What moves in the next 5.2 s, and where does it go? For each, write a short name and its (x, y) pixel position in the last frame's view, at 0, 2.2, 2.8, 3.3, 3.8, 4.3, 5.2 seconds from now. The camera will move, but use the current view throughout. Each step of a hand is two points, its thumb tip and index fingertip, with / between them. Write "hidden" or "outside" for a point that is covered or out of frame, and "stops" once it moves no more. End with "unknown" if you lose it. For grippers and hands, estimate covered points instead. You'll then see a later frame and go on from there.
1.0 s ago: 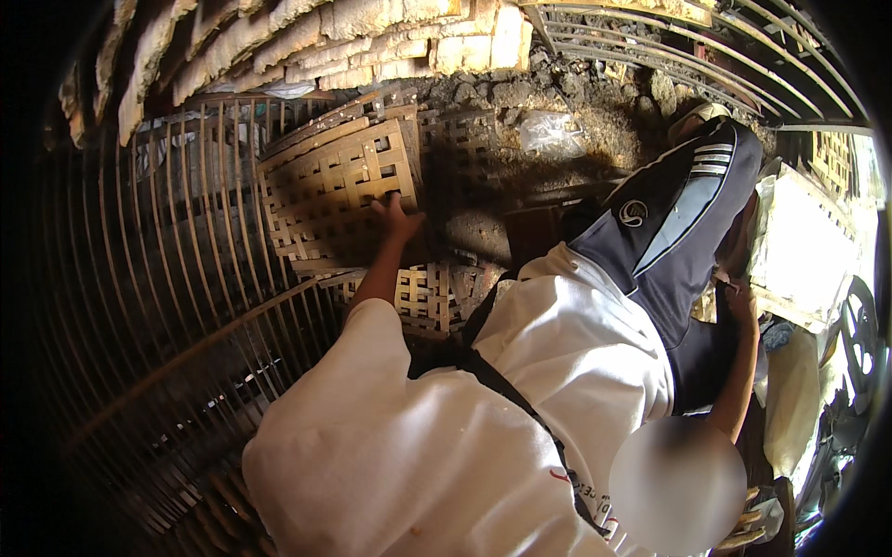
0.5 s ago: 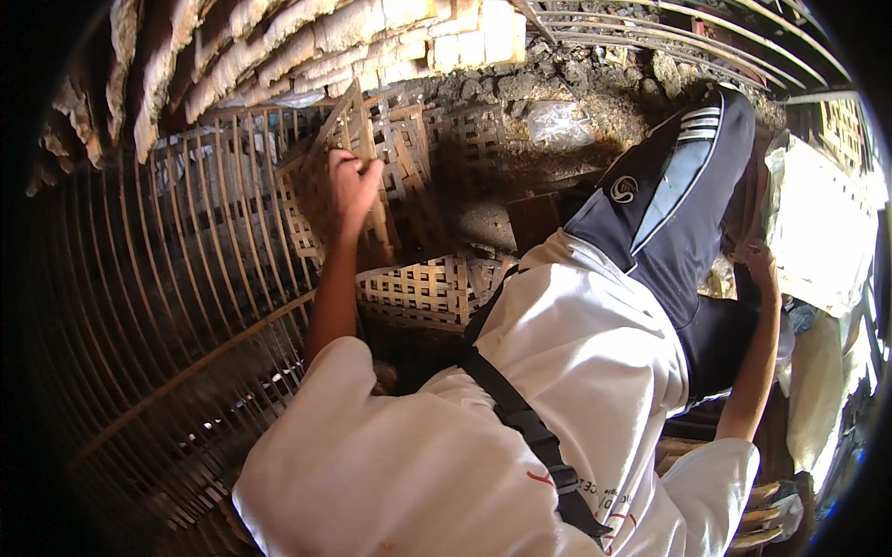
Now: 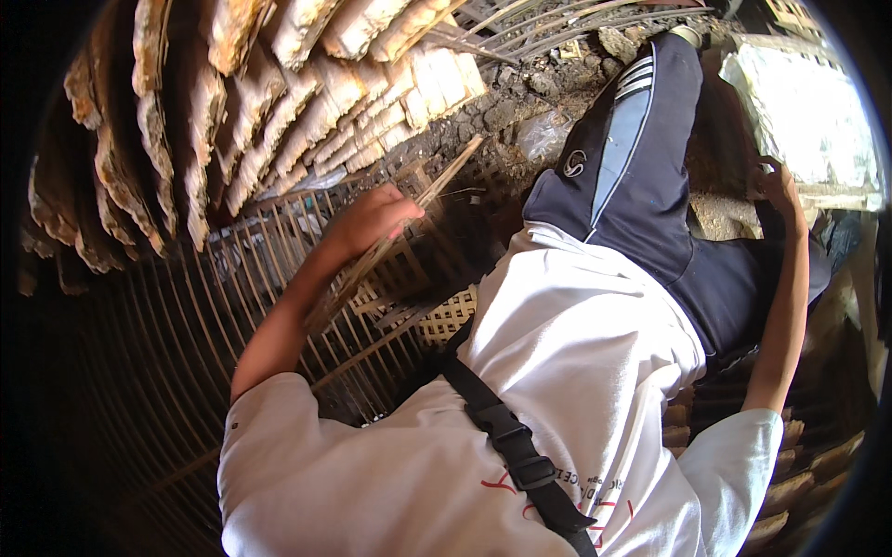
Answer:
woven bamboo lattice tray: (392, 237) (816, 126) stops
black plastic sheet: hidden (852, 277) (852, 277) (852, 277) (858, 285) hidden (783, 202)
left hand: (416, 211)/(399, 225) (649, 115)/(655, 81) (648, 95)/(647, 64) (637, 88)/(634, 59) (650, 84)/(644, 57) (674, 103)/(671, 75) (740, 126)/(738, 123)
right hand: (758, 169)/(756, 156) (820, 187)/(816, 185) (847, 227)/(858, 244) (784, 288)/(795, 285) (812, 309)/(816, 312) unknown

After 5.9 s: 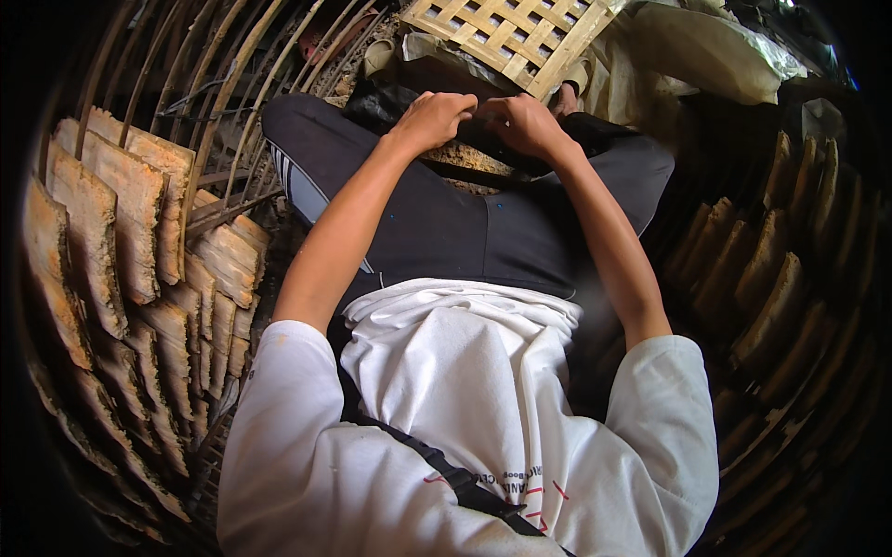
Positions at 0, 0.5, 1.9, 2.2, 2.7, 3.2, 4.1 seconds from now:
black plastic sheet: (471, 132) (492, 140) (493, 108) (508, 108) (496, 105) (474, 120) (488, 111)
left hand: (466, 110)/(466, 105) (461, 125)/(456, 120) (448, 135)/(452, 122) (497, 145)/(508, 104) (450, 147)/(442, 135) (415, 95)/(414, 101) (474, 197)/(498, 189)
right hand: (492, 130)/(486, 114) (522, 149)/(520, 139) (539, 125)/(526, 111) (516, 129)/(507, 117) (519, 118)/(527, 116) (514, 179)/(510, 163) (482, 117)/(489, 97)

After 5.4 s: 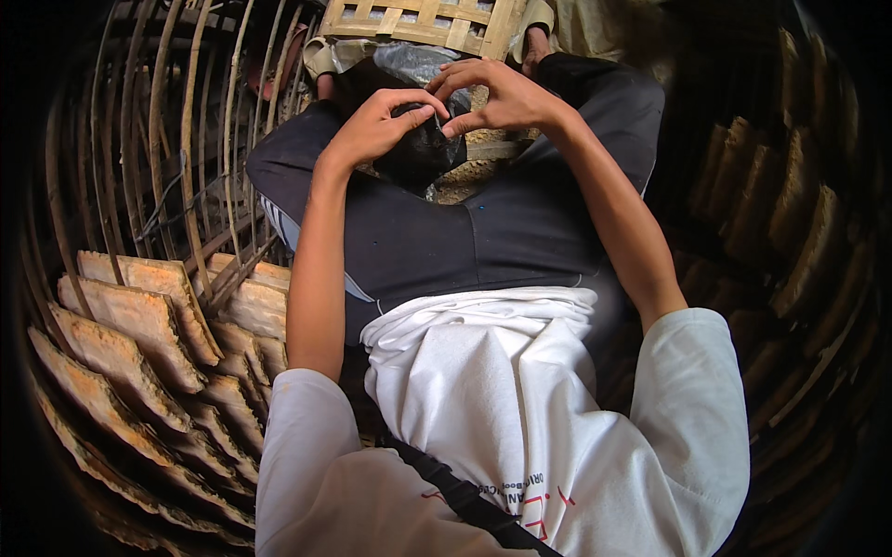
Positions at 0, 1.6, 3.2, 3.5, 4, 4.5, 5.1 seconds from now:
black plastic sheet: (418, 132) (429, 125) (418, 124) (419, 122) (417, 121) (445, 146) (437, 138)
left hand: (435, 112)/(441, 113) (418, 86)/(397, 45) unknown
right hand: (447, 137)/(439, 103) (462, 120)/(461, 105) (465, 108)/(470, 97) (454, 96)/(459, 86) (471, 104)/(458, 82) (453, 114)/(457, 101) (460, 115)/(465, 103)

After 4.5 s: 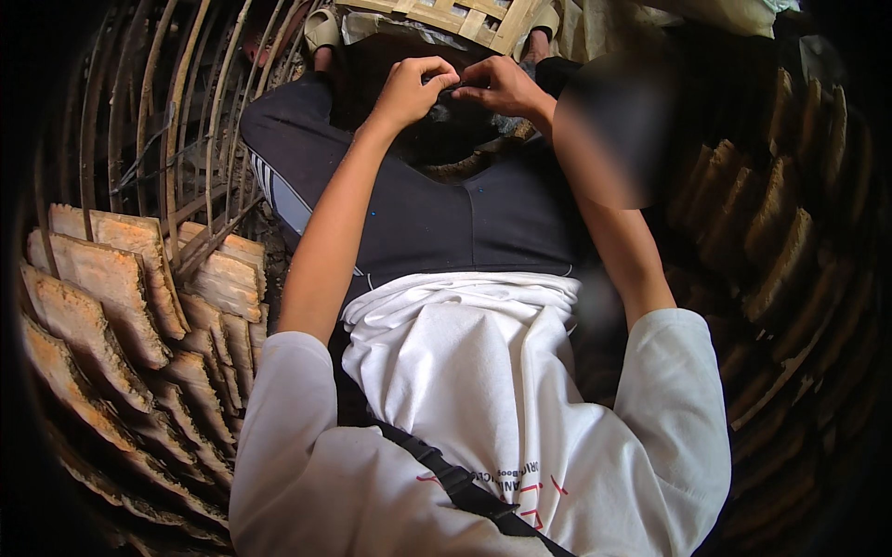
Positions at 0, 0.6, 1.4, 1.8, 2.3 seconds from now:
black plastic sheet: (443, 128) (436, 119) (423, 108) (409, 99) (420, 85)
left hand: (453, 75)/(451, 75) (430, 55)/(425, 58) (385, 36)/(380, 36) (319, 11)/(316, 17) outside
right hand: (456, 98)/(461, 86) (462, 100)/(468, 89) (465, 85)/(460, 75) (473, 72)/(474, 57) (495, 57)/(490, 32)

